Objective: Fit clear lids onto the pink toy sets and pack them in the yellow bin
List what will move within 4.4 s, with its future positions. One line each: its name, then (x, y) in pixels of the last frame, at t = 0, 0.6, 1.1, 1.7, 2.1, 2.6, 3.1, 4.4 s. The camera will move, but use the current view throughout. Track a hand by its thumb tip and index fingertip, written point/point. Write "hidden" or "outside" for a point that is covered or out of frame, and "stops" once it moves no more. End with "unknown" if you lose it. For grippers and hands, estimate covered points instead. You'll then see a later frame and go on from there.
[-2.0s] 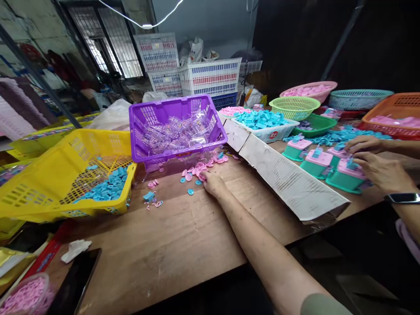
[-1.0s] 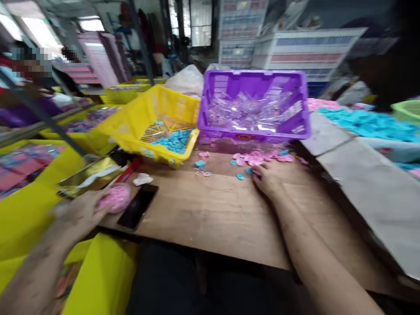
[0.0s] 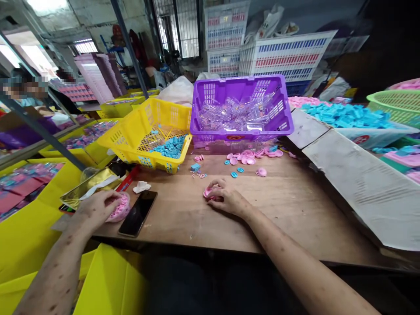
pink oval toy shell: hidden (206, 195) (217, 185) (220, 189) (221, 190) (220, 189) (221, 189) (185, 185)
left hand: (120, 198)/(121, 199) (193, 180)/(193, 181) (208, 175)/(205, 175) (212, 184)/(214, 182) (212, 185)/(219, 182) (211, 186)/(220, 181) (212, 186)/(220, 182) (179, 186)/(181, 180)
right hand: (210, 200)/(206, 198) (206, 201)/(206, 196) (215, 180)/(214, 179) (216, 187)/(214, 185) (217, 187)/(217, 189) stops

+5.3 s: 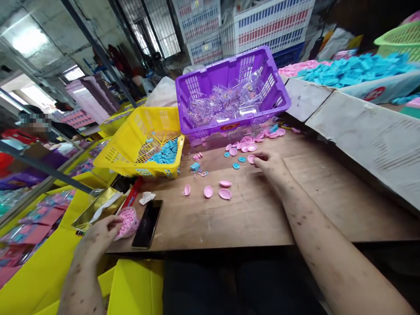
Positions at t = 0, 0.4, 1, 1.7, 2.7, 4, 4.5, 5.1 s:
pink oval toy shell: (251, 159) (232, 169) (221, 184) (220, 186) (218, 186) (219, 187) (191, 187) (202, 205)
right hand: (249, 158)/(248, 156) (231, 174)/(228, 166) (220, 189)/(217, 186) (219, 191)/(217, 191) (218, 188)/(217, 192) (215, 188)/(217, 192) (224, 187)/(225, 185) (218, 184)/(219, 185)

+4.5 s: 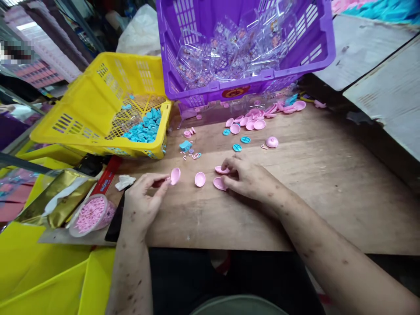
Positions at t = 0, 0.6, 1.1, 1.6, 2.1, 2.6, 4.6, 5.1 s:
pink oval toy shell: (222, 170) (219, 173) (219, 171) (217, 170) (212, 174) (211, 176) (213, 196) (213, 196)
pink oval toy shell: (175, 176) (189, 198) stops
left hand: (170, 181)/(172, 177) (84, 215)/(89, 211) (72, 205)/(62, 209) (187, 164)/(183, 160) (196, 169)/(196, 162) (204, 174)/(205, 168) (90, 191)/(94, 189) (91, 213)/(89, 215)
right hand: (218, 176)/(219, 173) (211, 174)/(212, 174) (211, 172)/(215, 171) (208, 169)/(216, 171) (202, 172)/(208, 174) (202, 176)/(203, 179) unknown

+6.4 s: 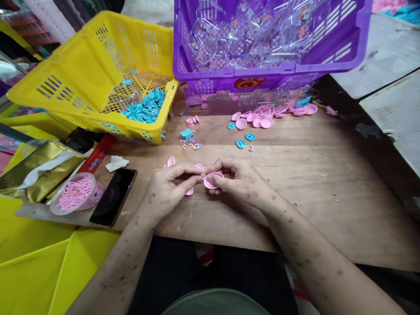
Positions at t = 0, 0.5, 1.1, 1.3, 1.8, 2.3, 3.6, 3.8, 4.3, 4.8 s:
pink oval toy shell: (199, 167) (199, 167) (199, 167) (214, 169) (224, 170) (219, 166) (214, 171) (213, 170) (213, 172) (199, 171)
left hand: (203, 177)/(205, 174) (201, 181)/(210, 183) (198, 163)/(197, 166) (210, 169)/(221, 166) (75, 181)/(82, 180) (69, 176)/(73, 172) (214, 172)/(208, 165) (215, 172)/(206, 164) (208, 176)/(211, 173) (197, 171)/(199, 168)
right hand: (205, 180)/(209, 181) (206, 183)/(211, 178) (212, 178)/(212, 176) (212, 172)/(208, 161) (209, 167)/(211, 169) (211, 165)/(221, 164) (211, 170)/(218, 165) (212, 171)/(218, 165) (212, 170)/(218, 166) (251, 150)/(252, 147)

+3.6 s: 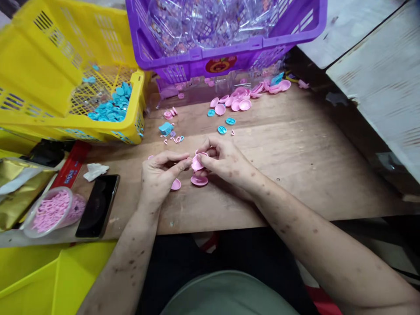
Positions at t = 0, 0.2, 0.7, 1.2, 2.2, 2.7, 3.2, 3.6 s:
pink oval toy shell: (199, 162) (198, 161) (199, 163) (184, 164) (170, 175) stops
pink oval toy shell: hidden hidden hidden hidden hidden (235, 134) (208, 152) (208, 152)
left hand: (195, 162)/(189, 156) (196, 162)/(187, 155) (192, 167)/(193, 164) (180, 164)/(182, 161) (220, 111)/(221, 110) (190, 129)/(191, 125) (201, 149)/(200, 142) (191, 141)/(193, 141)
right hand: (194, 161)/(200, 154) (195, 161)/(200, 155) (195, 160)/(200, 156) (233, 135)/(233, 131) (234, 113)/(236, 119) (209, 134)/(216, 132) (208, 135)/(214, 135) (207, 134)/(211, 132)

